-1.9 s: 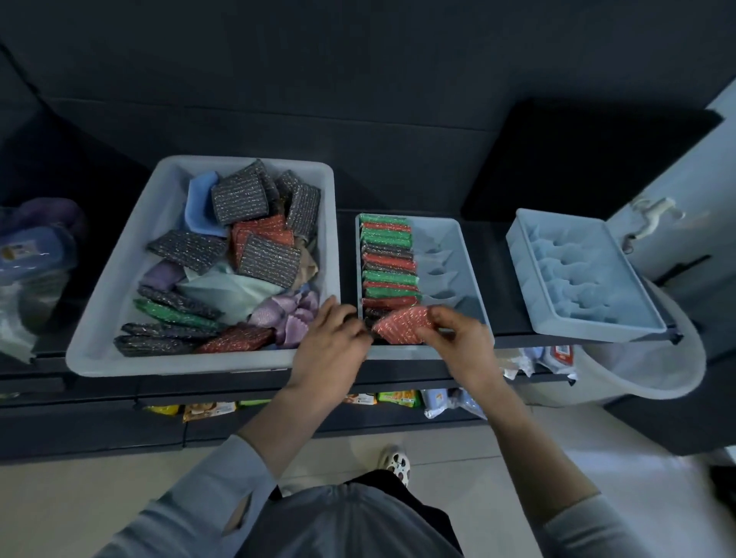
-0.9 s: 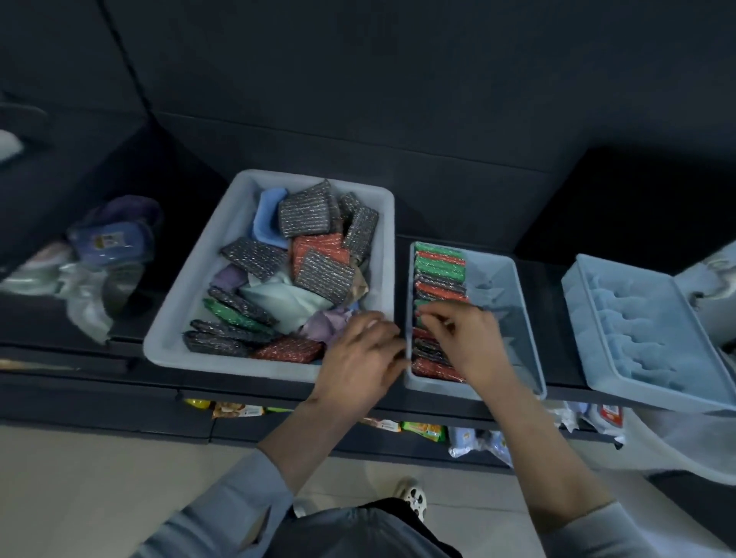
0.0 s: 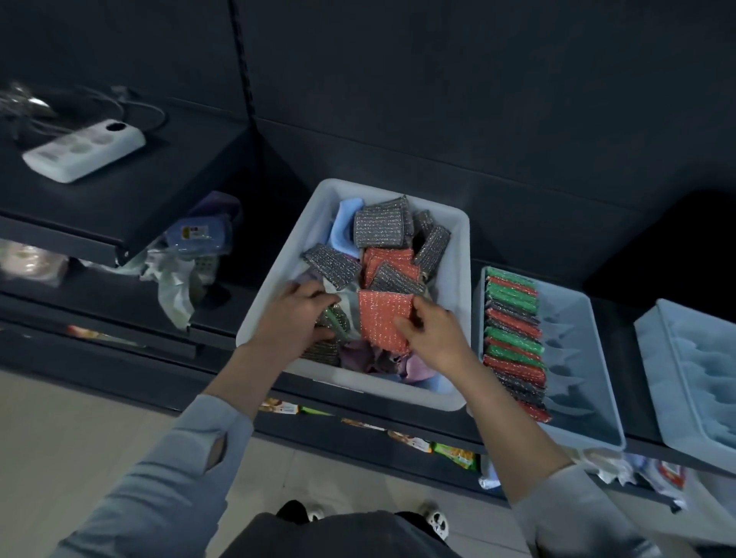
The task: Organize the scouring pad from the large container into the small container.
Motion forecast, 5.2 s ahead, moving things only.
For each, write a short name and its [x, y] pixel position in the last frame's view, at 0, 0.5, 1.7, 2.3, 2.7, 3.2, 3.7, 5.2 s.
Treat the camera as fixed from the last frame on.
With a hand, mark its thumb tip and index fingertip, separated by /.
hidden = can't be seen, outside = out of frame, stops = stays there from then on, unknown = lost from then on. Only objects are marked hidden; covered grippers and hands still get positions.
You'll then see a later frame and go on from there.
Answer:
red scouring pad: [385, 319] [395, 303] [275, 271] [318, 270] [401, 266] [455, 242] [461, 248] [522, 278]
gray scouring pad: [397, 280] hidden [346, 275] [411, 253] [459, 287] [563, 298] [540, 301] hidden
gray scouring pad: [332, 265] [332, 265] hidden [383, 246] [432, 276] [508, 252] [516, 256] [552, 299]
gray scouring pad: [325, 316] [329, 319] [251, 231] [295, 233] hidden hidden hidden [514, 241]
green scouring pad: [335, 321] [324, 332] hidden hidden hidden hidden hidden hidden
left hand: [328, 339]/[334, 300] [302, 331]/[330, 295] [277, 265]/[246, 243] [324, 263]/[289, 242] [430, 266]/[402, 243] [487, 243]/[456, 221] [492, 251]/[462, 229] [519, 275]/[516, 249]
right hand: [393, 316]/[402, 312] [402, 297]/[405, 289] [349, 268]/[359, 262] [410, 260]/[409, 257] [477, 284]/[476, 283] [591, 301]/[593, 290] [572, 313]/[559, 292] [562, 314]/[554, 296]

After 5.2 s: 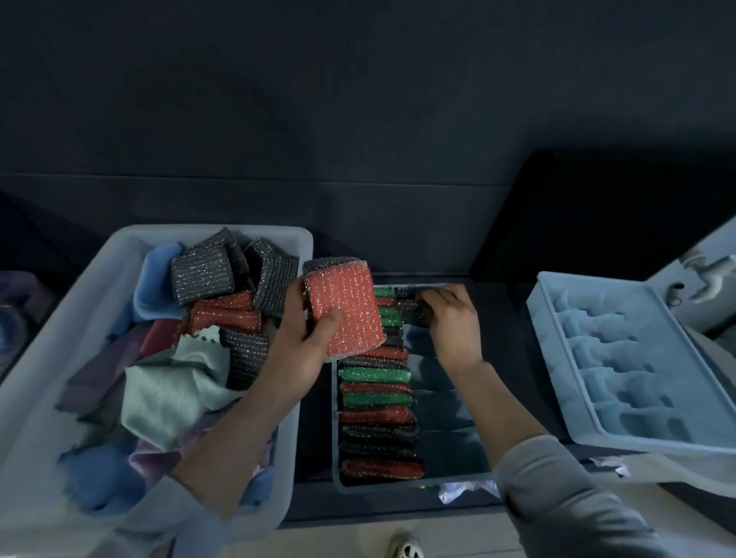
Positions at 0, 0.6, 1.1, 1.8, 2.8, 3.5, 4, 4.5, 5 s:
red scouring pad: [345, 308] [344, 309] [366, 320] [417, 308] [426, 308] stops
gray scouring pad: [414, 311] [415, 301] [429, 299] stops
gray scouring pad: [328, 263] [325, 266] [354, 276] [343, 305] [397, 324] [416, 325] [429, 318] stops
green scouring pad: hidden hidden hidden [354, 352] [367, 369] [346, 326] [376, 343] [348, 330] [351, 332]
left hand: [338, 307]/[325, 276] [339, 307]/[325, 278] [360, 309]/[353, 286] [331, 303]/[322, 282] [365, 322]/[370, 302] [340, 328]/[317, 279] [361, 337]/[350, 319] [338, 329]/[320, 313] [340, 330]/[320, 309]
right hand: [438, 319]/[424, 302] [444, 305]/[435, 295] [376, 320]/[380, 320] [439, 303]/[434, 303] [404, 326]/[411, 340] [442, 339]/[427, 318] [404, 351]/[401, 339] [459, 354]/[444, 338] [450, 363]/[434, 341]

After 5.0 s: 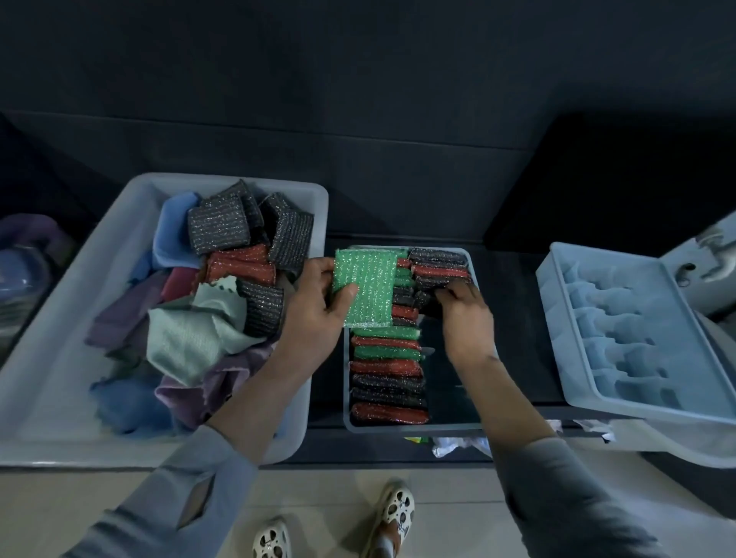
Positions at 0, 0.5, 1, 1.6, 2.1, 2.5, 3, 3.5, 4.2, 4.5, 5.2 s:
green scouring pad: [366, 288] [432, 292] [429, 307] [433, 302] stops
gray scouring pad: [427, 299] [432, 295] [438, 289] stops
gray scouring pad: hidden hidden hidden hidden hidden hidden [249, 256] [261, 249] [337, 277] [434, 288] [431, 310]
red scouring pad: [240, 272] [240, 272] [240, 272] [240, 272] [240, 272] [238, 267] [234, 262] [230, 255] [265, 267] [304, 273] [337, 281]
gray scouring pad: [219, 225] [219, 225] [219, 225] [219, 225] [219, 225] [219, 225] [226, 223] [159, 207] [230, 261] [256, 267] [292, 272]
left hand: [356, 285]/[336, 264] [395, 316]/[391, 279] [404, 352]/[392, 314] [385, 351]/[382, 317] [249, 309]/[267, 270] [207, 232]/[199, 224] [228, 252]/[222, 213] [152, 205]/[99, 161] [272, 259]/[258, 235] [294, 272]/[275, 244] [334, 279]/[314, 252]
right hand: [457, 325]/[443, 304] [446, 301]/[454, 313] [466, 338]/[450, 319] [442, 315]/[435, 289] [313, 247]/[276, 214] [305, 252]/[287, 236] [253, 255]/[256, 235] [251, 252]/[273, 225] [321, 272]/[357, 265] [448, 289]/[460, 280] [451, 320]/[439, 296]

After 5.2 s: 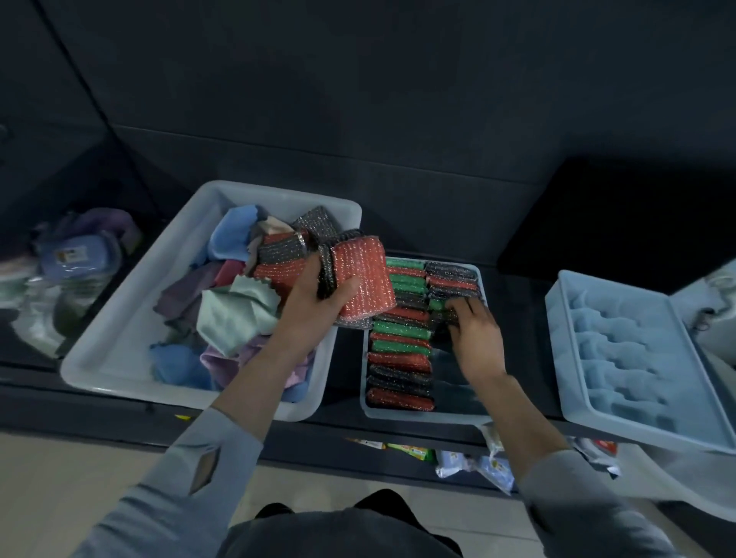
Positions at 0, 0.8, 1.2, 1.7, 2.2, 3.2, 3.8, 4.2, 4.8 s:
red scouring pad: [363, 277] [471, 316] [444, 330] [448, 327] stops
gray scouring pad: [328, 267] [363, 274] [364, 277] [403, 285] [469, 322] [442, 339] hidden hidden hidden
gray scouring pad: hidden hidden hidden hidden [368, 297] [380, 301] [444, 313] [446, 356] [449, 350]
gray scouring pad: hidden hidden hidden hidden hidden [356, 277] [379, 298] [364, 296] [406, 319]
left hand: [361, 276]/[347, 254] [357, 281]/[352, 247] [357, 282]/[353, 248] [394, 290]/[383, 259] [357, 298]/[362, 260] [361, 299]/[357, 249] [367, 309]/[379, 273] [351, 311]/[334, 257] [390, 328]/[387, 295]
right hand: [459, 329]/[450, 307] [486, 323]/[489, 311] [470, 346]/[460, 330] [413, 290]/[415, 295] [499, 329]/[492, 318] [464, 351]/[451, 338] [457, 321]/[461, 312] [479, 361]/[459, 341] [415, 325]/[419, 327]

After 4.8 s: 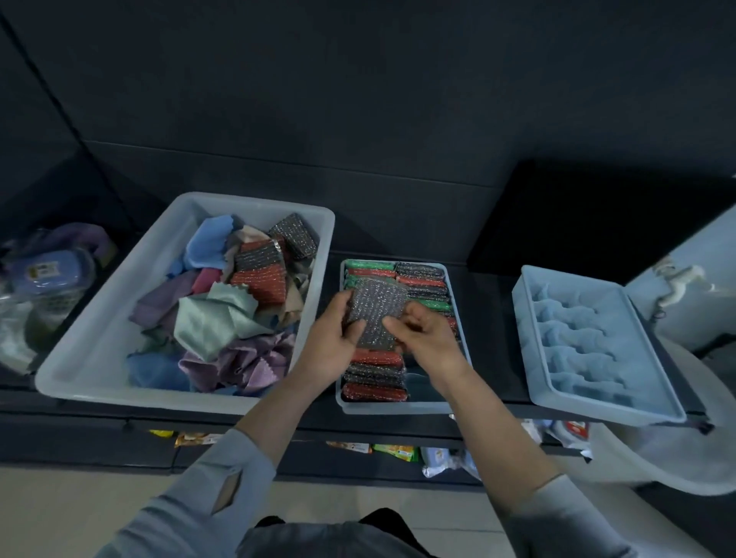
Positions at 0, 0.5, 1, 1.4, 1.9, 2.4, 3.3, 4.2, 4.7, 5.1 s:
gray scouring pad: [376, 313] [427, 357] [419, 357] [429, 350] stops
gray scouring pad: [293, 236] [293, 236] [293, 236] [293, 236] [293, 236] [274, 227] [281, 250] [425, 357] stops
red scouring pad: [260, 284] [260, 284] [260, 284] [260, 284] [268, 282] [264, 283] [194, 227] [349, 298] [386, 326] [438, 341]
gray scouring pad: [258, 255] [258, 255] [258, 255] [258, 255] [270, 254] [263, 263] [166, 215] [314, 286] [353, 310] [369, 319]
red scouring pad: hidden hidden hidden hidden hidden hidden [151, 209] [266, 267] [341, 305] [337, 307]
left hand: [363, 323]/[359, 292] [371, 379]/[379, 347] [370, 372]/[380, 362] [350, 320]/[358, 322] [263, 302]/[257, 238] [255, 294]/[260, 240] [194, 238]/[189, 219] [349, 304]/[335, 285] [383, 329]/[362, 303] [359, 314]/[353, 303]
right hand: [385, 319]/[390, 321] [458, 371]/[445, 359] [434, 373]/[427, 358] [405, 326]/[411, 319] [311, 241]/[300, 207] [292, 235]/[280, 200] [294, 246]/[300, 234] [450, 373]/[436, 357] [399, 327]/[402, 329] [449, 347]/[447, 335]

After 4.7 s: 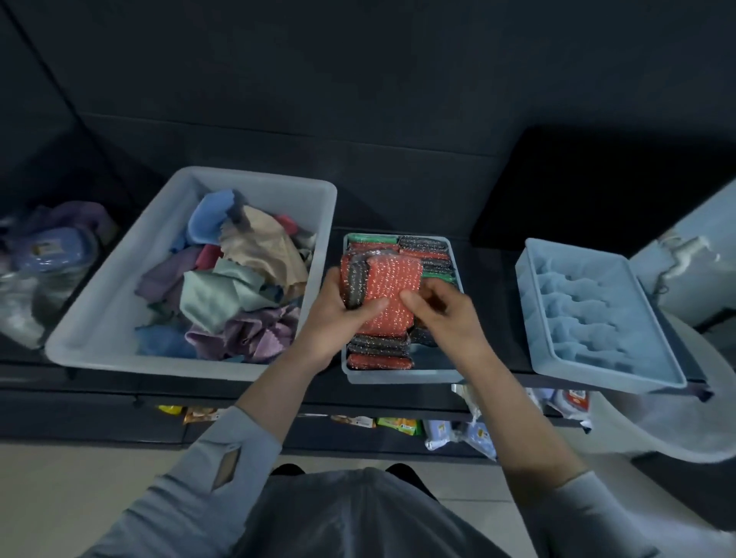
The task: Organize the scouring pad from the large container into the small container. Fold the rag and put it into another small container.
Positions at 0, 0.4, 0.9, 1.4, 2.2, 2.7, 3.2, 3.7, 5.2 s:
red scouring pad: [431, 290] [431, 290] [431, 290] [431, 290] [431, 290] [431, 290] [431, 290] [431, 290] [452, 295]
red scouring pad: [391, 293] [442, 309] [424, 345] [424, 341] [426, 335] [426, 335] [426, 335] [426, 335] [434, 338]
gray scouring pad: [358, 278] [373, 288] [371, 304] [411, 318] [426, 351] [425, 349] [424, 347] [423, 345] [434, 347]
red scouring pad: [345, 274] [341, 275] [340, 288] [390, 285] [367, 307] [449, 328] [429, 356] [425, 359] [436, 361]
empty blue divided container: [598, 315] [598, 315] [598, 315] [598, 315] [598, 315] [598, 315] [598, 315] [598, 315] [347, 227]
left hand: [387, 296]/[366, 272] [363, 282]/[357, 272] [365, 300]/[348, 271] [381, 305]/[388, 295] [352, 318]/[349, 307] [393, 366]/[395, 345] [383, 367]/[387, 361] [383, 363]/[385, 359] [309, 252]/[302, 221]
right hand: [403, 294]/[407, 296] [453, 314]/[452, 304] [443, 348]/[432, 332] [416, 329]/[421, 316] [441, 353]/[442, 340] [458, 338]/[459, 329] [449, 356]/[437, 342] [440, 358]/[438, 357] [473, 324]/[467, 303]

